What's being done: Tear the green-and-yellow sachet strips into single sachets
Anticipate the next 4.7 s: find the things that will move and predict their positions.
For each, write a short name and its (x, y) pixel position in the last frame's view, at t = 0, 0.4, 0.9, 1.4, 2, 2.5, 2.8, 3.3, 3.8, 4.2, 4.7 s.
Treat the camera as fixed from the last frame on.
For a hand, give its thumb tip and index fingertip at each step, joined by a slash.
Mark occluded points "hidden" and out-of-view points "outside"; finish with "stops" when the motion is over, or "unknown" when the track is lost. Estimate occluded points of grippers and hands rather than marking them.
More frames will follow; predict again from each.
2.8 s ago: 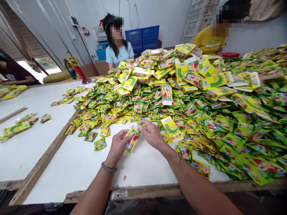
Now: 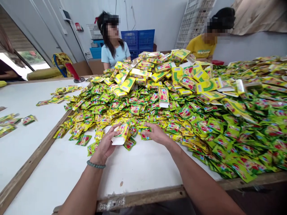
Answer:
yellow watermelon-print carton: (121, 134) (125, 127) (125, 135) (129, 138) (136, 144) (135, 143) (133, 146) (134, 145) (131, 145) (132, 143) hidden
left hand: (121, 132)/(122, 124) (112, 130)/(123, 133) (126, 136)/(120, 134) (127, 132)/(132, 129) (135, 138)/(136, 135) (135, 138)/(135, 135) (133, 139)/(135, 136) (136, 139)/(135, 134) (134, 137)/(133, 134) (135, 141)/(135, 134) unknown
right hand: (142, 132)/(142, 129) (142, 129)/(142, 124) (144, 131)/(145, 128) (144, 127)/(143, 123) (143, 130)/(141, 127) (145, 127)/(146, 123) (142, 130)/(141, 130) (140, 132)/(138, 125) (138, 135)/(134, 124) (134, 138)/(134, 123) (139, 133)/(131, 128)

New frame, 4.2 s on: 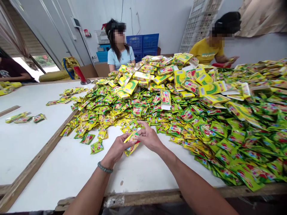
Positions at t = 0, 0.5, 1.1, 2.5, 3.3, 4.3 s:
yellow watermelon-print carton: (165, 99) (165, 99) (165, 99) (165, 99) (165, 99) (138, 111)
small bunch of green and yellow sachets: hidden hidden (140, 130) (138, 142) (151, 122) (149, 123)
right hand: (135, 138)/(135, 124) (140, 134)/(132, 129) (143, 130)/(140, 130) (141, 135)/(135, 135) (149, 121)/(149, 121) (146, 124)/(146, 124)

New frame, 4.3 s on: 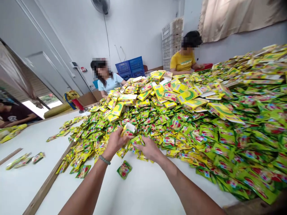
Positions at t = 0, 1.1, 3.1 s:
yellow watermelon-print carton: (128, 131) (127, 167) (23, 194)
small bunch of green and yellow sachets: (138, 142) (132, 150) hidden
left hand: (132, 136)/(126, 134) (129, 159)/(128, 154) (83, 160)/(75, 161)
right hand: (135, 143)/(136, 143) (131, 151)/(135, 152) (147, 143)/(148, 141)

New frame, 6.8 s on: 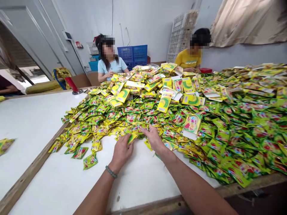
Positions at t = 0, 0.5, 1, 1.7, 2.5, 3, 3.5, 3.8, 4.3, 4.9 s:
yellow watermelon-print carton: (132, 137) (137, 148) (136, 147) (135, 150) (128, 147) outside hidden hidden hidden hidden
green sachet: (127, 154) (127, 154) (127, 154) (127, 154) (127, 154) (127, 154) (135, 145) (136, 142) hidden hidden
small bunch of yellow sachets: (143, 128) (146, 133) hidden hidden hidden hidden hidden hidden hidden hidden
yellow sachet: hidden hidden hidden hidden hidden (148, 144) (143, 137) (139, 135) (150, 127) (148, 132)
left hand: (133, 143)/(132, 135) (137, 143)/(139, 140) (137, 142)/(138, 139) (137, 143)/(137, 141) (129, 139)/(128, 138) (110, 143)/(104, 144) (137, 144)/(132, 140) (137, 138)/(134, 138) (151, 142)/(141, 135) (129, 144)/(128, 141)
right hand: (141, 126)/(140, 126) (146, 133)/(146, 132) (141, 134)/(143, 138) (138, 142)/(136, 131) (142, 135)/(140, 127) (149, 147)/(148, 139) (142, 136)/(145, 135) (139, 134)/(142, 136) (147, 127)/(149, 129) (146, 135)/(148, 134)

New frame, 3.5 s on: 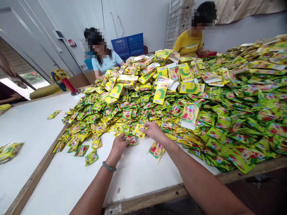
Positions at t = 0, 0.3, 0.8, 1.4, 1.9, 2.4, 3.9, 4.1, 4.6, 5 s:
yellow watermelon-print carton: (157, 150) (157, 150) (157, 150) (157, 150) (132, 143) (133, 145) (129, 144) (128, 145) (98, 144) hidden
yellow sachet: (139, 131) (136, 129) (146, 121) (145, 126) (143, 125) (141, 130) hidden hidden hidden hidden
left hand: (134, 139)/(130, 135) (132, 133)/(130, 132) (147, 135)/(138, 129) (127, 139)/(126, 136) (133, 139)/(126, 136) (133, 140)/(130, 135) (133, 141)/(132, 135) (131, 141)/(131, 136) (100, 139)/(98, 137) unknown
right hand: (138, 130)/(142, 129) (135, 128)/(139, 130) (142, 120)/(145, 122) (143, 129)/(145, 128) (139, 126)/(139, 126) (139, 133)/(142, 134) (134, 131)/(133, 133) (132, 130)/(129, 131) (153, 118)/(150, 118) (151, 118)/(149, 119)

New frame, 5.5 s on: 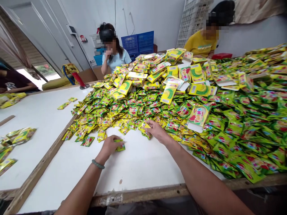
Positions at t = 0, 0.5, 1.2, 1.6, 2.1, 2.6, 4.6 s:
yellow watermelon-print carton: (198, 117) (198, 117) (198, 117) (197, 116) (128, 138) (131, 132) outside
green sachet: (119, 145) (132, 143) (138, 138) (140, 136) hidden hidden hidden
yellow sachet: (145, 127) (136, 139) (140, 132) (138, 132) (134, 132) (145, 126) hidden
left hand: (124, 141)/(120, 140) (134, 134)/(131, 133) (133, 135)/(130, 131) (133, 134)/(132, 133) (127, 135)/(125, 130) (126, 131)/(122, 128) (66, 136)/(65, 139)
right hand: (143, 127)/(143, 124) (135, 137)/(135, 135) (139, 132)/(140, 132) (194, 113)/(198, 113) (132, 134)/(132, 131) (141, 126)/(143, 125) (141, 127)/(141, 124)

